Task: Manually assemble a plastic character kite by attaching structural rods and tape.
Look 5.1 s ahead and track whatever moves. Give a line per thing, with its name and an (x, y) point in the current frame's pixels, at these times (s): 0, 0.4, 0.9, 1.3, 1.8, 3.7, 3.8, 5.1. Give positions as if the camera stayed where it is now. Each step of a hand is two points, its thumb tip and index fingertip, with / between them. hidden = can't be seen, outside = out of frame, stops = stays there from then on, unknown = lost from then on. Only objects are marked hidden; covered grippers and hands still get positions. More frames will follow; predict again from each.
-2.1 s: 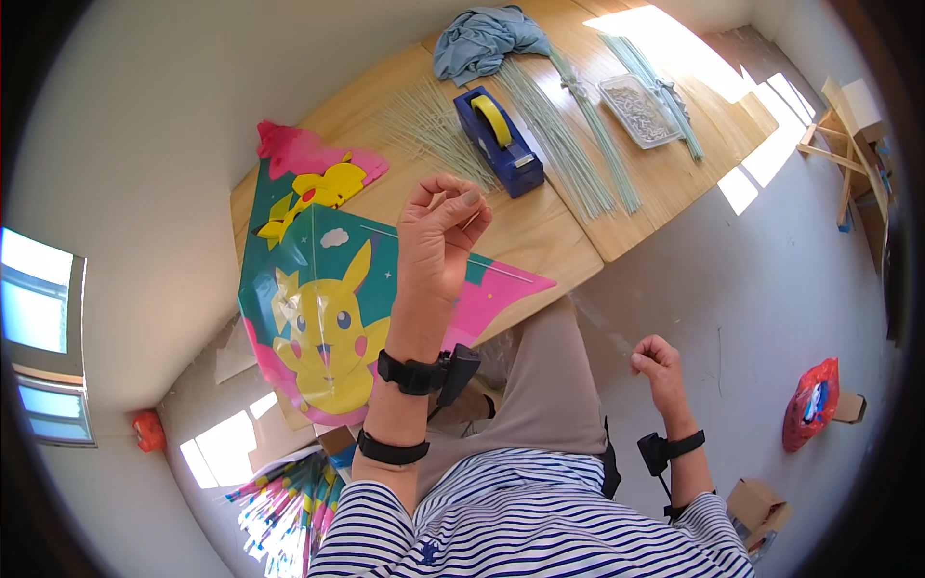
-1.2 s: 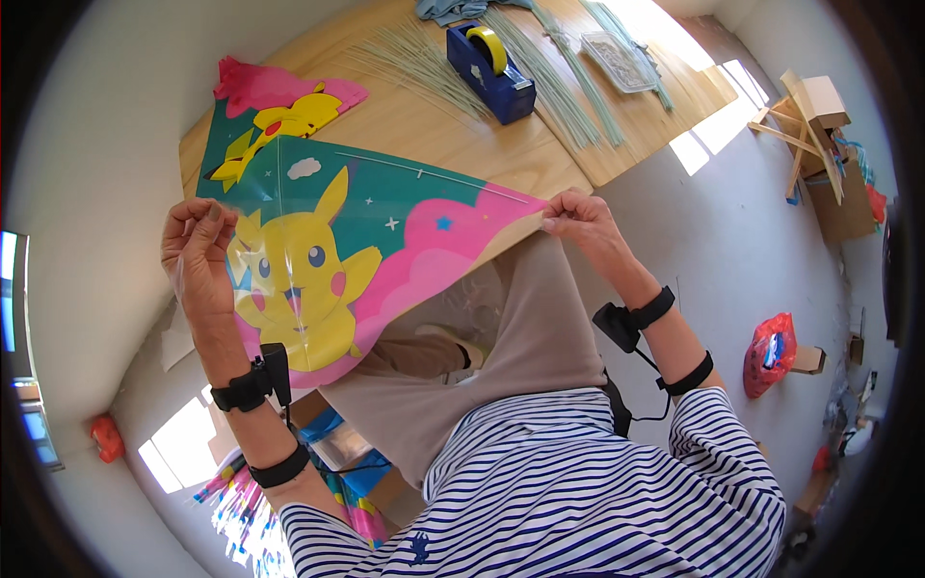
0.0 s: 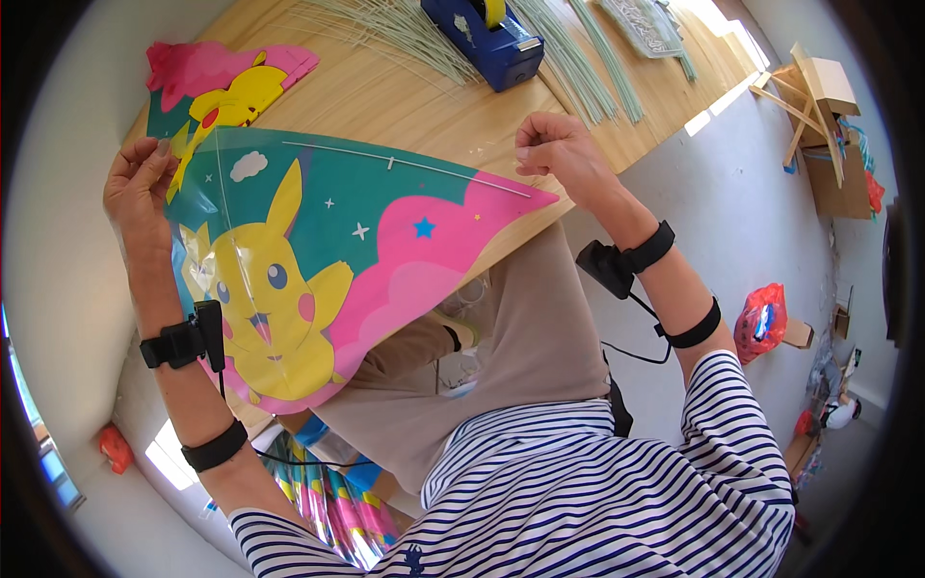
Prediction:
long strip of clear tape: (340, 140) (327, 145) (346, 152) (350, 152) (372, 154) (404, 164) (406, 165) (408, 172)
left hand: (163, 146)/(154, 141) (142, 173)/(134, 166) (163, 163)/(156, 156) (165, 163)/(158, 156) (192, 150)/(184, 142) (271, 135)/(259, 128) (272, 135)/(261, 128) (280, 140)/(270, 133)
right hand: (522, 152)/(524, 150) (505, 152)/(507, 151) (519, 172)/(524, 169) (521, 174)/(525, 172) (540, 180)/(542, 178) (550, 203)/(553, 196) stops

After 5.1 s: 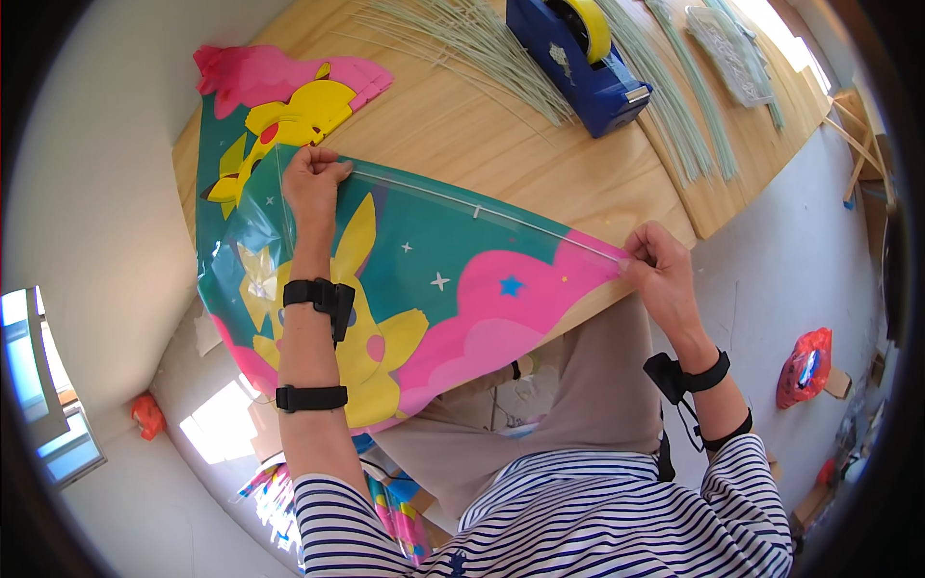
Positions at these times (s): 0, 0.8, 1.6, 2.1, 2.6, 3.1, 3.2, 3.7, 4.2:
long strip of clear tape: (484, 205) (477, 207) (489, 201) (491, 203) (479, 196) (467, 189) stops
left hand: (345, 164)/(334, 156) (342, 164)/(331, 156) (348, 166)/(326, 163) (383, 211)/(365, 181) (389, 209)/(371, 180) (388, 209)/(368, 180) (386, 210)/(366, 182) (444, 235)/(438, 199) (442, 233)/(434, 199)
right hand: (628, 265)/(633, 255) (626, 254)/(626, 244) (623, 254)/(637, 253) (631, 252)/(641, 251) (382, 169)/(384, 164) (471, 192)/(471, 187) (483, 194)/(482, 190) (489, 200)/(486, 197) (537, 216)/(534, 212)

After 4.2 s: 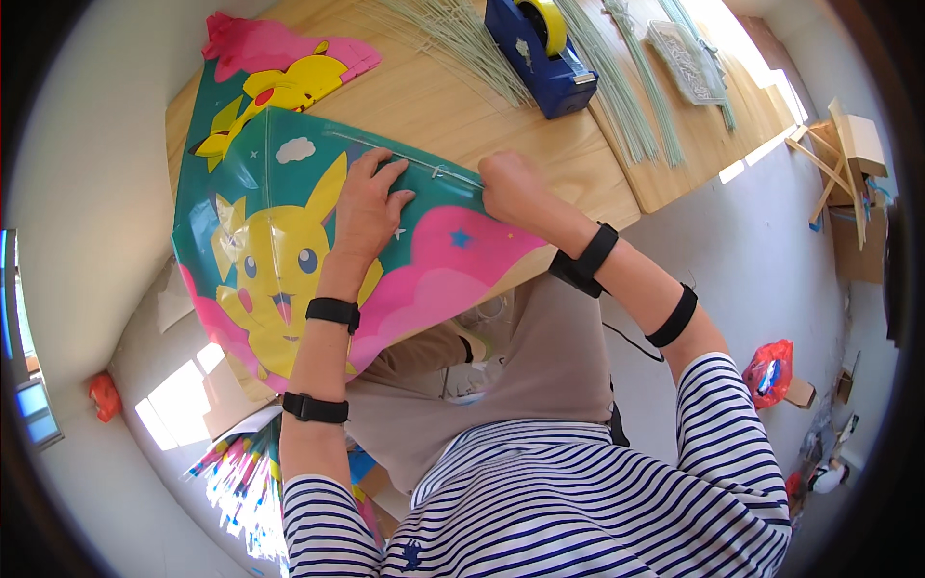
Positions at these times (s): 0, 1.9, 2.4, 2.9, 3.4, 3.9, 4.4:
short piece of clear tape: hidden hidden (581, 84) (580, 103) (510, 157) (444, 182) (442, 180)
left hand: (406, 195)/(402, 163) (443, 316)/(440, 302) (449, 308)/(443, 290) (451, 307)/(441, 292) (453, 292)/(445, 273) (469, 259)/(451, 234) (473, 246)/(454, 224)
right hand: (493, 186)/(491, 183) (591, 102)/(596, 102) (594, 86)/(593, 90) (579, 107)/(581, 112) (512, 152)/(518, 153) (453, 167)/(452, 169) (455, 163)/(451, 164)

